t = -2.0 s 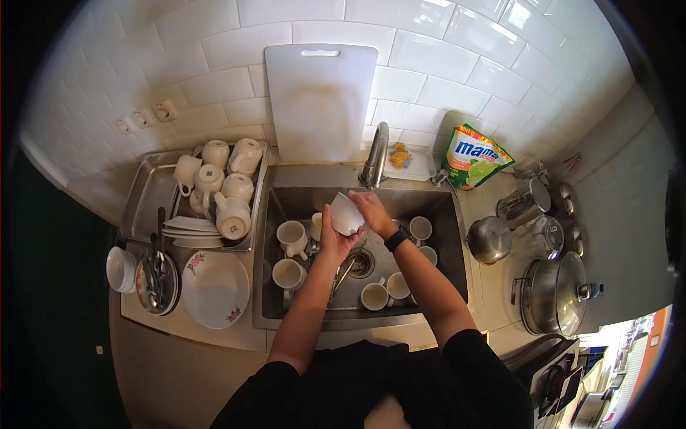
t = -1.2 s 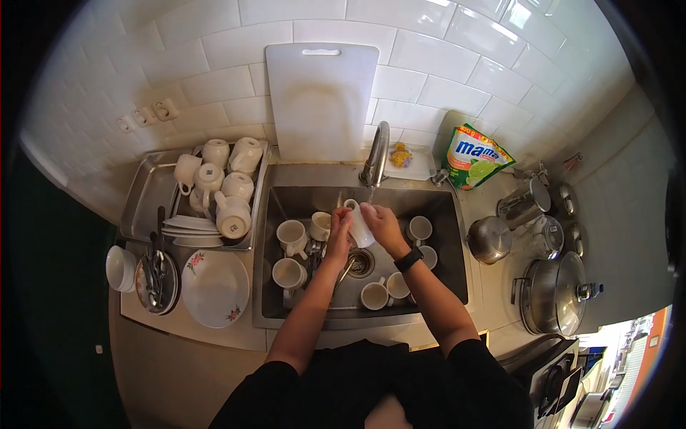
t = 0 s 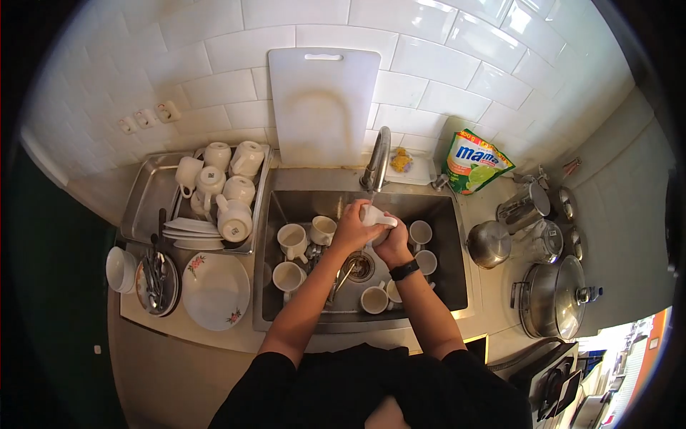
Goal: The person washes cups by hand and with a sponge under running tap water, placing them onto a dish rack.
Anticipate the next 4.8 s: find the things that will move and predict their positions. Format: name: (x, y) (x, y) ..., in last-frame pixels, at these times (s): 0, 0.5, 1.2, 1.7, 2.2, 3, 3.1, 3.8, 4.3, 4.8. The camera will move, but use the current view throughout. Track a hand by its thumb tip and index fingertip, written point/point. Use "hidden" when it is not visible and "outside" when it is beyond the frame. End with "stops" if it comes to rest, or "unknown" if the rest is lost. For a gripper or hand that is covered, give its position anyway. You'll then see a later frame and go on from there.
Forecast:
white ceramic cup: (374, 217) (355, 216) (348, 221) (355, 231) (366, 227) (361, 214) (363, 221) (361, 222) (357, 227) (373, 216)
left hand: (381, 223)/(367, 202) (345, 208)/(348, 207) (327, 218)/(356, 225) (340, 222)/(357, 220) (374, 230)/(365, 208) (363, 210)/(357, 207) (350, 207)/(360, 222) (335, 216)/(358, 216) (336, 221)/(352, 221) (374, 219)/(370, 208)
right hand: (386, 212)/(372, 209) (358, 210)/(358, 213) (347, 241)/(350, 232) (356, 217)/(361, 224) (378, 216)/(365, 216) (370, 210)/(363, 210) (365, 218)/(358, 218) (359, 246)/(361, 236) (357, 229)/(358, 229) (376, 211)/(371, 217)

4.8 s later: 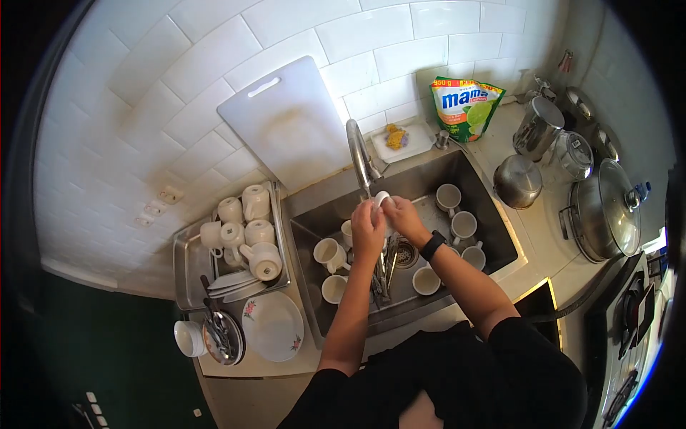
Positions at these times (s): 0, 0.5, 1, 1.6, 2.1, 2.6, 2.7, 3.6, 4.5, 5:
white ceramic cup: (382, 207) (378, 219) (367, 217) (367, 220) (367, 222) (367, 218) (367, 218) (381, 209) (367, 213) (366, 223)
left hand: (382, 211)/(374, 202) (359, 206)/(366, 203) (347, 217)/(369, 214) (348, 216)/(360, 207) (347, 215)/(362, 209) (344, 217)/(364, 211) (349, 215)/(364, 209) (373, 199)/(375, 191) (346, 214)/(368, 208) (352, 217)/(367, 212)
right hand: (383, 200)/(383, 208) (376, 213)/(375, 211) (362, 230)/(368, 220) (364, 205)/(366, 208) (361, 208)/(362, 210) (366, 222)/(367, 223) (371, 215)/(367, 219) (394, 188)/(377, 192) (364, 228)/(369, 223) (365, 218)/(374, 217)

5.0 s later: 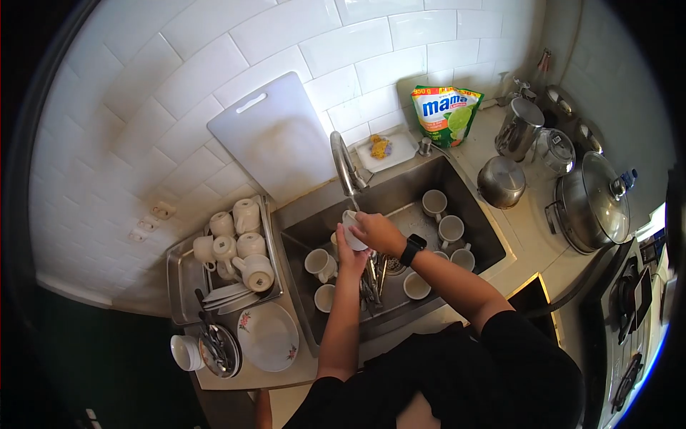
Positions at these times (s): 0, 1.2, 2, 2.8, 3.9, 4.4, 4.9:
white ceramic cup: (354, 231) (363, 223) (350, 243) (342, 275) (220, 224) (227, 220) (225, 219)
white ceramic cup: (434, 203) (431, 200) (401, 213) (363, 232) (356, 229) stops
left hand: (340, 226)/(354, 221) (338, 220)/(362, 214) (349, 241)/(333, 234) (349, 285)/(330, 266) (224, 220)/(206, 212) (236, 219)/(214, 207) (239, 221)/(213, 204)
right hand: (352, 226)/(360, 225) (428, 214)/(440, 190) (399, 230)/(399, 202) (368, 217)/(362, 210) (358, 244)/(354, 212) stops

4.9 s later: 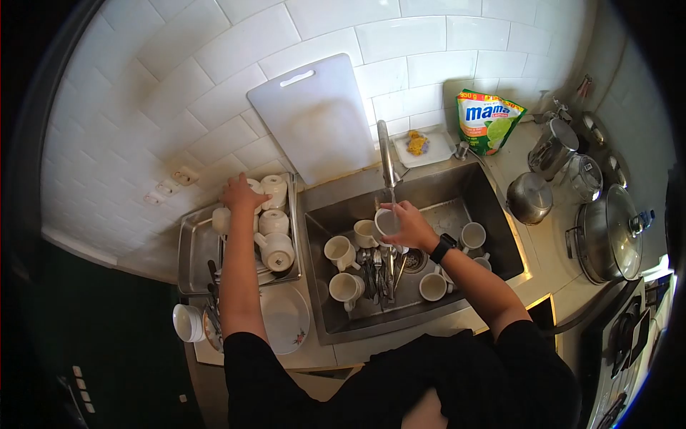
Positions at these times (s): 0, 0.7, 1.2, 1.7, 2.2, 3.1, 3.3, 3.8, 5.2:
white ceramic cup: (388, 224) (406, 225) (394, 222) (401, 216) (386, 217) (397, 223) (409, 223) (394, 214) (386, 223)
left hand: (266, 197)/(241, 176) (409, 238)/(405, 207) (387, 221)/(387, 209) (394, 210)/(394, 212) (373, 214)/(388, 215) (385, 215)/(394, 213) (411, 222)/(399, 203) (392, 215)/(385, 206) (371, 221)/(376, 208)
right hand: (386, 238)/(384, 206) (414, 208)/(397, 218) (395, 227)/(389, 227) (396, 225)/(395, 224) (384, 225)/(389, 220) (401, 214)/(397, 216) (418, 207)/(405, 207) (397, 209)/(392, 212) (383, 222)/(387, 220)

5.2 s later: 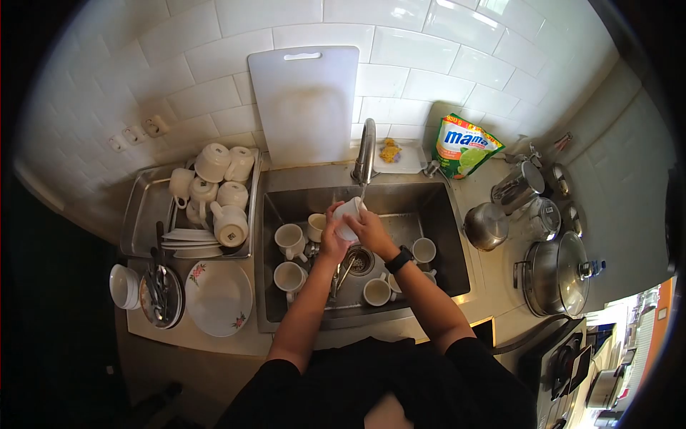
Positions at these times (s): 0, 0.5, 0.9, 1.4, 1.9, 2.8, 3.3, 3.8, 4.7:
white ceramic cup: (348, 219) (357, 233) (363, 224) (348, 230) (345, 263) (342, 264) (339, 264) (339, 232) (351, 228)
yellow and purple sponge: (389, 151) (389, 151) (389, 151) (389, 151) (386, 142) (394, 138) (397, 137) (363, 226) hidden
left hand: (334, 213)/(342, 202) (358, 226)/(346, 218) (346, 212)/(357, 211) (348, 223)/(344, 219) (351, 268)/(338, 245) (347, 268)/(335, 248) (344, 266)/(330, 246) (328, 223)/(329, 220) (337, 224)/(345, 214)
right hand: (346, 217)/(350, 217) (353, 210)/(348, 213) (382, 190)/(377, 184) (382, 194)/(375, 180) (381, 155)/(381, 149) (396, 140)/(395, 140) (398, 138)/(397, 138) (368, 212)/(362, 217) (347, 244)/(354, 227)

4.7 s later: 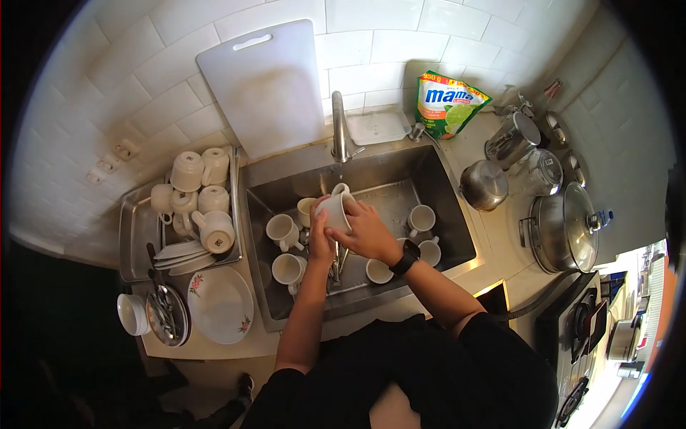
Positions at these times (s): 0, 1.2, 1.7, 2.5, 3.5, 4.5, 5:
white ceramic cup: (337, 211) (348, 217) (353, 224) (368, 234) (348, 226) (341, 201) (361, 221)
yellow and purple sponge: hidden hidden hidden hidden (355, 209) (373, 197) hidden
left hand: (321, 211)/(328, 197) (327, 211)/(351, 220) (348, 231)/(340, 203) (340, 230)/(351, 222) (359, 236)/(355, 216) (345, 211)/(339, 205) (339, 217)/(349, 209)
right hand: (335, 230)/(339, 210) (346, 237)/(344, 216) (351, 214)/(341, 214) (376, 218)/(357, 215) (363, 222)/(354, 210) (364, 217)/(366, 194) (380, 190)/(356, 199)

